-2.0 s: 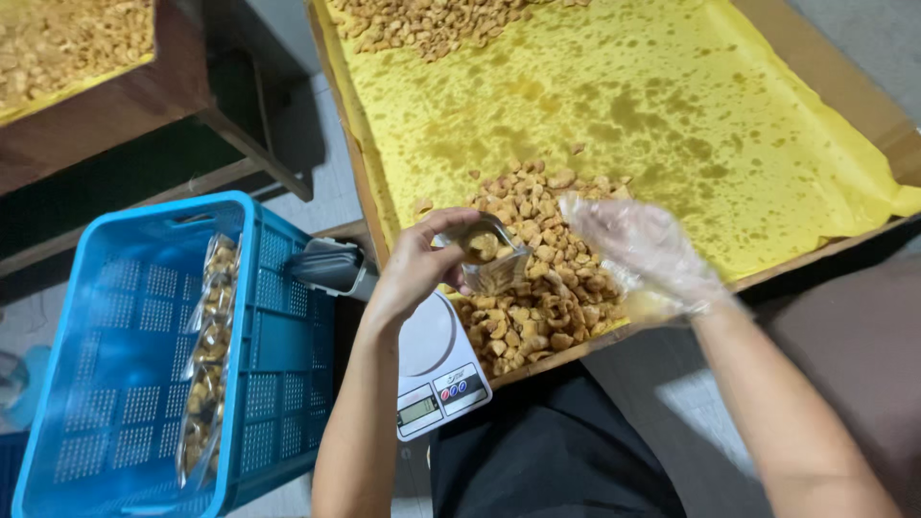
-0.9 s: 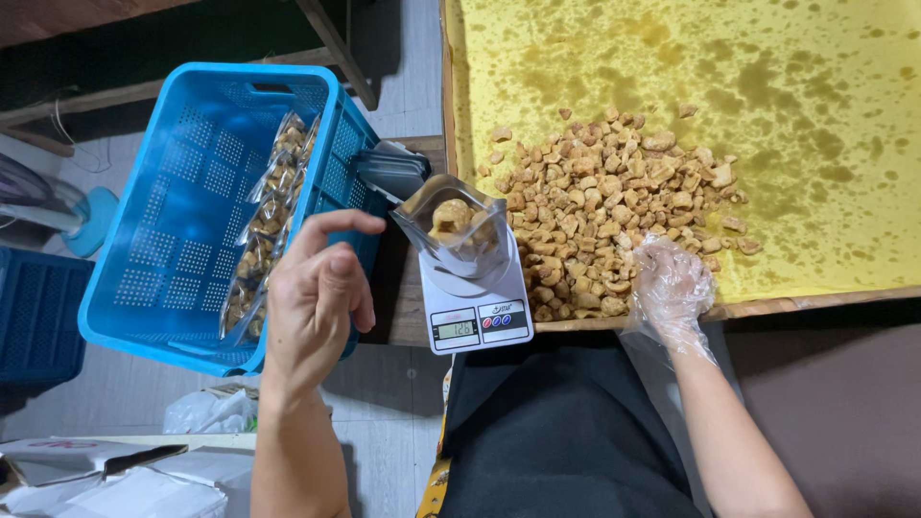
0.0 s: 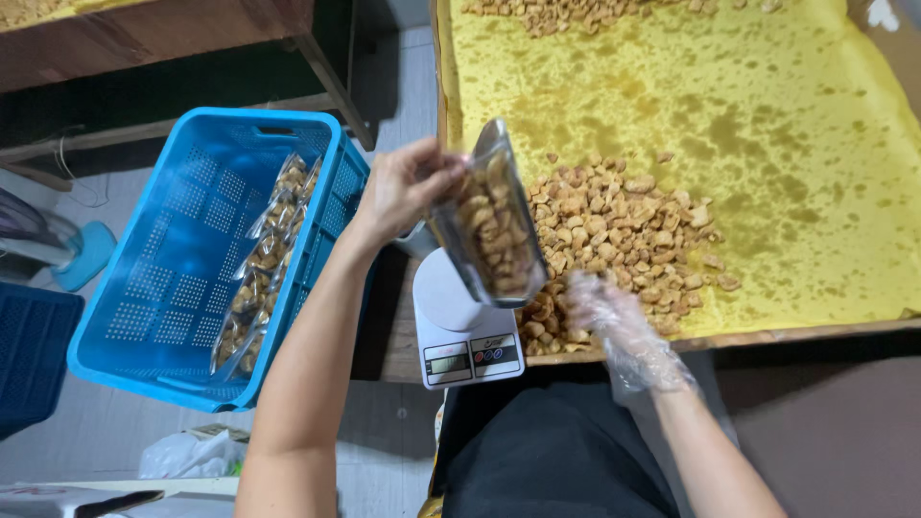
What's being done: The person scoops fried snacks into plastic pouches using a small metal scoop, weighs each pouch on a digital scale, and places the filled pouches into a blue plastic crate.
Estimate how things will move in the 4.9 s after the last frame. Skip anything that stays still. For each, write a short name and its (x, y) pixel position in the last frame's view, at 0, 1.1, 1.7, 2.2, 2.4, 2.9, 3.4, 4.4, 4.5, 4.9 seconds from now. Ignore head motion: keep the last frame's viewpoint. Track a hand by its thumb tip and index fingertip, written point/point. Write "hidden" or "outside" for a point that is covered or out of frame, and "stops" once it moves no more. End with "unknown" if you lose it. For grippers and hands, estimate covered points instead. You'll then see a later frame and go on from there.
clear and silver snack pouch: (489, 226) (552, 411) (562, 397) (557, 405) (557, 405) (537, 405) (525, 383) (128, 287) (155, 302) (246, 346)
left hand: (459, 174)/(452, 175) (539, 357)/(518, 347) (547, 315)/(547, 278) (574, 299)/(581, 290) (577, 313)/(567, 300) (546, 319)/(542, 311) (478, 309)/(450, 308) (120, 290)/(116, 271) (155, 311)/(144, 289) (237, 353)/(239, 329)
right hand: (580, 288)/(577, 287) (570, 341)/(555, 310) (579, 315)/(571, 320) (588, 318)/(576, 321) (592, 313)/(593, 330) (562, 315)/(554, 317) (570, 305)/(561, 303) (167, 259)/(145, 257) (189, 277)/(165, 275) (241, 323)/(225, 326)

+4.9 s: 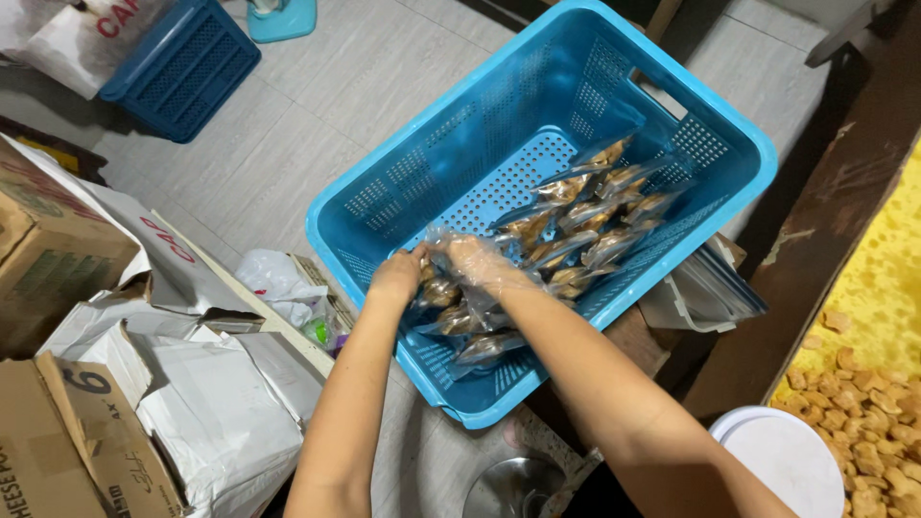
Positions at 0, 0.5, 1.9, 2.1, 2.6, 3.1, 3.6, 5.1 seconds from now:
clear and silver snack pouch: hidden hidden (691, 289) (726, 313) (824, 325) (799, 342) (824, 337) outside
left hand: (412, 270)/(423, 245) (452, 239)/(453, 200) (676, 293)/(668, 295) (713, 334)/(701, 327) (778, 360)/(767, 354) (763, 376)/(752, 367) (769, 382)/(762, 375) outside
right hand: (447, 258)/(428, 247) (707, 221)/(692, 191) (871, 362)/(876, 341) (792, 322)/(812, 300) outside (762, 413)/(759, 413) outside outside

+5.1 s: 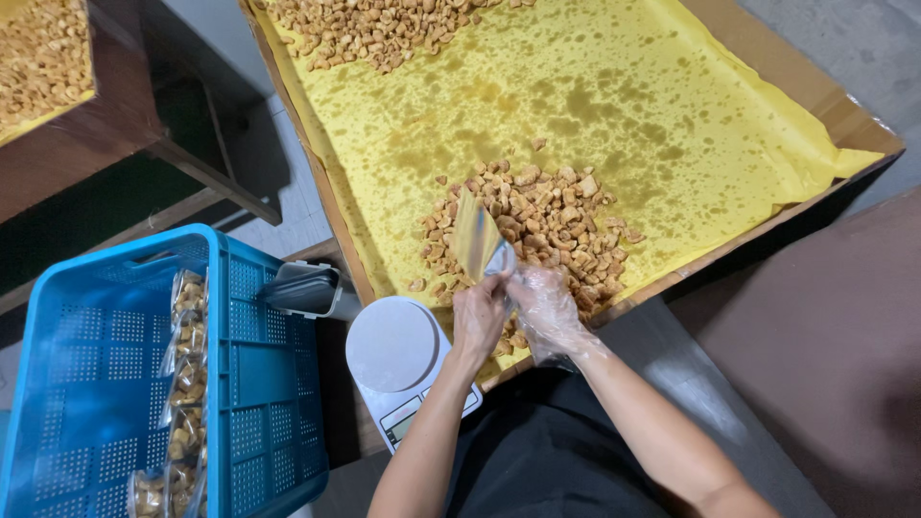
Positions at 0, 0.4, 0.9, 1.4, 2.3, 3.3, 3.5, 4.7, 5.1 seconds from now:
clear and silver snack pouch: (479, 242) (471, 259) (490, 215) (485, 251) (508, 252) (419, 236) (410, 251) (491, 233) (512, 227)
left hand: (496, 285)/(503, 276) (486, 290)/(493, 245) (474, 287)/(442, 244) (408, 255)/(404, 247) (422, 256)/(429, 266) (387, 255)/(403, 209) (383, 277)/(393, 232) (480, 244)/(478, 205) (501, 224)/(491, 192)
right hand: (508, 279)/(504, 280) (505, 254)/(502, 239) (490, 273)/(493, 254) (546, 244)/(550, 233) (586, 269)/(583, 234) (506, 248)/(526, 187) (482, 286)/(486, 218) (531, 144)/(525, 135) (511, 129)/(523, 119)

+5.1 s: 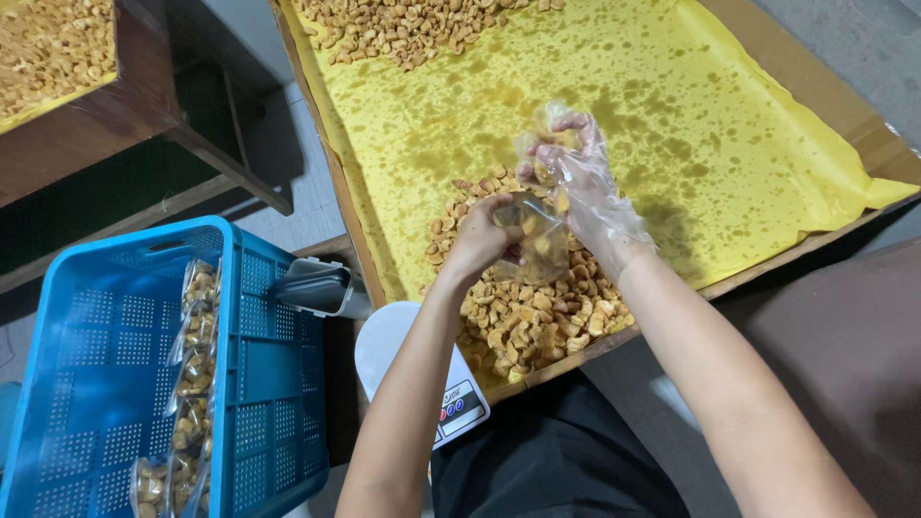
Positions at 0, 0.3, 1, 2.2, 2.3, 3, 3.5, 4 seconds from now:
clear and silver snack pouch: (534, 240) (531, 244) (488, 262) (524, 248) (524, 241) (517, 248) (480, 253) (482, 273)
left hand: (523, 237)/(513, 202) (518, 233)/(514, 199) (464, 264)/(466, 225) (508, 243)/(502, 197) (506, 242)/(497, 204) (491, 243)/(504, 198) (456, 265)/(465, 226) (455, 276)/(463, 239)
right hand: (542, 144)/(554, 133) (512, 167)/(526, 149) (612, 272)/(636, 278) (565, 151)/(543, 142) (537, 152)/(561, 130) (498, 228)/(493, 206) (589, 259)/(583, 241) (594, 310)/(574, 260)

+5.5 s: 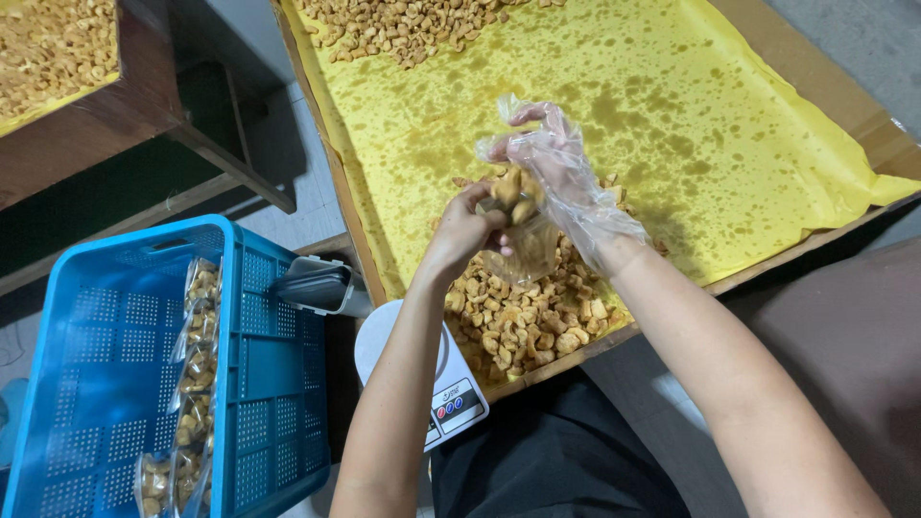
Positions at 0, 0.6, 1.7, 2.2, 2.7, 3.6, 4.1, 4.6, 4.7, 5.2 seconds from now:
clear and silver snack pouch: (520, 233) (525, 240) (499, 273) (514, 251) (524, 252) (484, 268) (491, 266) (469, 275) (462, 275) (378, 325)
left hand: (503, 216)/(503, 184) (495, 224)/(509, 196) (469, 273)/(482, 240) (500, 248)/(509, 207) (495, 243)/(511, 207) (459, 277)/(472, 237) (470, 257)/(480, 225) (435, 275)/(453, 234) (431, 275)/(448, 237) (338, 337)/(344, 286)
right hand: (513, 150)/(512, 139) (545, 135)/(545, 122) (610, 263)/(629, 246) (528, 214)/(517, 189) (493, 192)/(481, 166) (616, 285)/(608, 271) (512, 237)/(481, 219) (578, 297)/(567, 280) (589, 294)/(579, 280) (579, 289)/(574, 271)

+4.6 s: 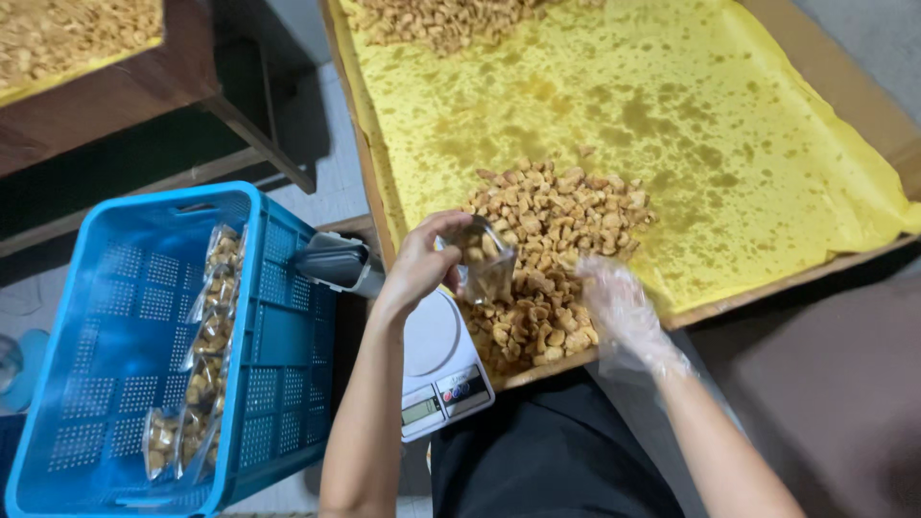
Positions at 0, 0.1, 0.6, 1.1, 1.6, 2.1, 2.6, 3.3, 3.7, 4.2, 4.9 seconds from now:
clear and silver snack pouch: (482, 262) (476, 262) (390, 302) (373, 304) (370, 307) (393, 273) (468, 223) (478, 232) (481, 242) (480, 239) (462, 235)
left hand: (449, 259)/(470, 221) (445, 259)/(465, 223) (351, 310)/(361, 261) (323, 297)/(328, 280) (369, 329)/(315, 262) (363, 245)/(345, 248) (432, 170)/(410, 177) (430, 217)/(421, 202) (455, 245)/(442, 225) (460, 210)/(432, 210) (437, 198)/(422, 196)
right hand: (589, 294)/(578, 277) (600, 293)/(591, 278) (590, 288)/(586, 270) (597, 289)/(592, 272) (598, 286)/(593, 272) (569, 283)/(564, 266) (529, 259)/(503, 242) (543, 269)/(515, 250) (537, 283)/(508, 273) (528, 275)/(498, 265) (515, 278)/(482, 266)

